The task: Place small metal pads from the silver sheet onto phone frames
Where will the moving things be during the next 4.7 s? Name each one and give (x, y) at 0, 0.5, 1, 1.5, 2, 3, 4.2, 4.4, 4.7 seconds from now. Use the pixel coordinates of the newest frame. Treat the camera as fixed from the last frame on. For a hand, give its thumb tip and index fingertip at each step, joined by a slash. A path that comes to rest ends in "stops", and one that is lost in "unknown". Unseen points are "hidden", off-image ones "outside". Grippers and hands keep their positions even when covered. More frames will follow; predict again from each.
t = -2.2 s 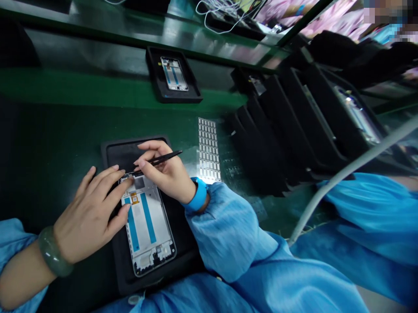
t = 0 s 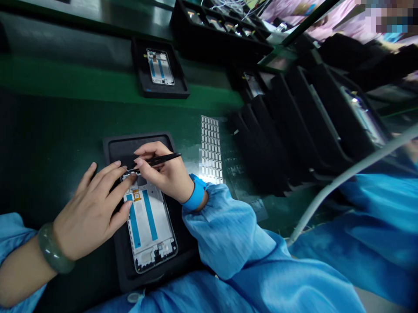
black tweezers: (155, 162) (156, 162) (158, 160) (156, 163) (154, 166) (155, 160) (154, 172) (160, 181) (162, 168)
left hand: (127, 201)/(135, 177) (126, 201)/(135, 176) (127, 201)/(135, 176) (126, 201)/(135, 176) (127, 202)/(135, 176) (126, 201)/(134, 177) (127, 201)/(134, 176) (127, 202)/(134, 178) (126, 193)/(130, 173)
right hand: (137, 163)/(135, 155) (137, 163)/(134, 157) (138, 162)/(136, 155) (138, 163)/(135, 158) (137, 166)/(132, 161) (139, 160)/(136, 155) (139, 170)/(132, 169) (141, 172)/(133, 169) (141, 170)/(138, 161)

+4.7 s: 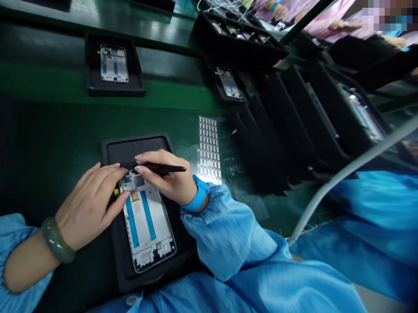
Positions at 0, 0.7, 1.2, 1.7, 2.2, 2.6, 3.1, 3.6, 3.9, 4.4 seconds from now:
black tweezers: (160, 168) (159, 191) (162, 200) (161, 212) (159, 216) (162, 195) (158, 172) (158, 170) (159, 167) (157, 151)
left hand: (125, 193)/(129, 173) (123, 175)/(126, 170) (123, 175)/(128, 170) (122, 176)/(128, 170) (123, 176)/(128, 171) (123, 176)/(128, 171) (123, 174)/(125, 173) (123, 174)/(123, 173) stops
right hand: (139, 170)/(136, 161) (140, 185)/(128, 183) (140, 189)/(130, 186) (137, 194)/(130, 191) (136, 195)/(130, 193) (140, 187)/(132, 184) (139, 176)/(133, 172) (137, 173)/(133, 169) (139, 166)/(138, 163) (138, 153)/(139, 140)

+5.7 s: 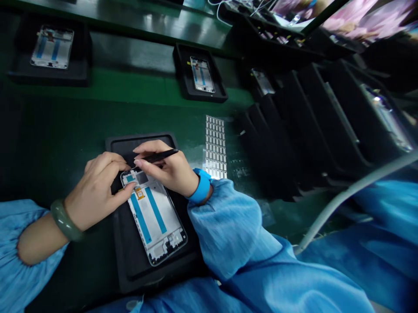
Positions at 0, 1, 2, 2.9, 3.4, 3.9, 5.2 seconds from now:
black tweezers: (154, 157) (154, 159) (200, 133) hidden hidden hidden (266, 211)
black foam tray: (154, 210) (154, 210) (154, 210) (105, 104) (79, 47) stops
phone frame with blue strips: (153, 215) (153, 215) (154, 214) (100, 103) (70, 42) stops
black tray with phone frame: (201, 74) (201, 74) (201, 74) (201, 74) (165, 46) (151, 76) (168, 241)
left hand: (132, 181)/(130, 170) (132, 181)/(131, 170) (130, 168)/(129, 172) (92, 152)/(84, 130) (108, 152)/(103, 138) (108, 150)/(100, 137) (184, 219)/(193, 193)
right hand: (138, 162)/(135, 153) (139, 164)/(134, 155) (190, 127)/(181, 130) unknown

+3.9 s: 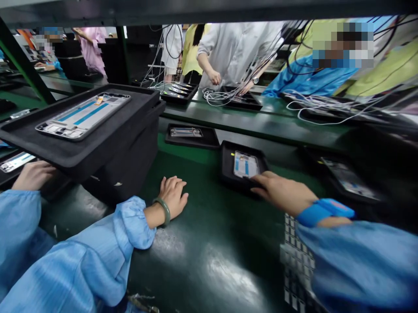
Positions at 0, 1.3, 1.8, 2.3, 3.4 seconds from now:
black tray with phone frame: (244, 166) (228, 299) (223, 287) stops
left hand: (189, 194)/(186, 183) (257, 297)/(270, 275) outside outside outside
right hand: (253, 187)/(252, 182) outside outside outside outside

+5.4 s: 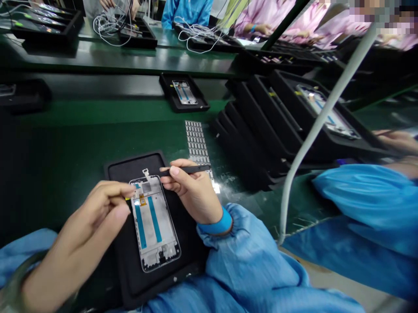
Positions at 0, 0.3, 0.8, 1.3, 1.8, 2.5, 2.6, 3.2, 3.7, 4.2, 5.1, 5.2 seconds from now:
black tweezers: (181, 170) (169, 180) (167, 169) (161, 168) (159, 169) (159, 173) (162, 172) (157, 168) (156, 170) stops
small metal pad: (146, 174) (136, 185) (138, 177) (137, 180) (137, 179) (137, 180) (136, 179) hidden hidden hidden hidden hidden
right hand: (169, 167)/(170, 163) (151, 182)/(154, 177) (153, 170)/(156, 168) (146, 172)/(151, 169) (144, 173)/(150, 171) (144, 178)/(147, 175) (147, 174)/(150, 171) (144, 173)/(145, 166) (143, 174)/(143, 171) stops

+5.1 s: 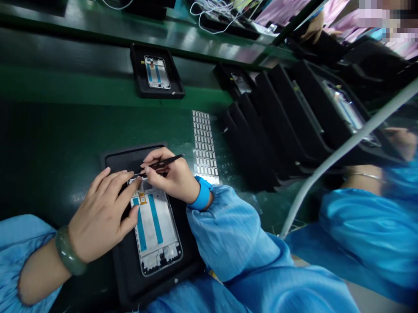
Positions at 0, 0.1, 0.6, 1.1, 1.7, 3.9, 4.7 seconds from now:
black tweezers: (159, 164) (159, 164) (157, 166) (150, 163) (154, 165) (254, 184) (263, 184)
black tray with phone frame: (154, 221) (154, 221) (154, 221) (154, 221) (154, 221) outside (5, 42)
black tray with phone frame: (157, 72) (157, 72) (157, 72) (157, 72) (157, 72) (157, 72) (173, 122)
left hand: (135, 204)/(141, 180) (135, 204)/(141, 180) (135, 204)/(140, 181) (134, 204)/(139, 181) (134, 203)/(140, 181) (87, 73)/(81, 59) (142, 160)/(137, 158)
right hand: (146, 171)/(145, 162) (145, 171)/(145, 163) (144, 170)/(141, 165) (140, 169)/(135, 162) (143, 169)/(139, 163) (217, 176)/(223, 169) (248, 178)/(244, 178)

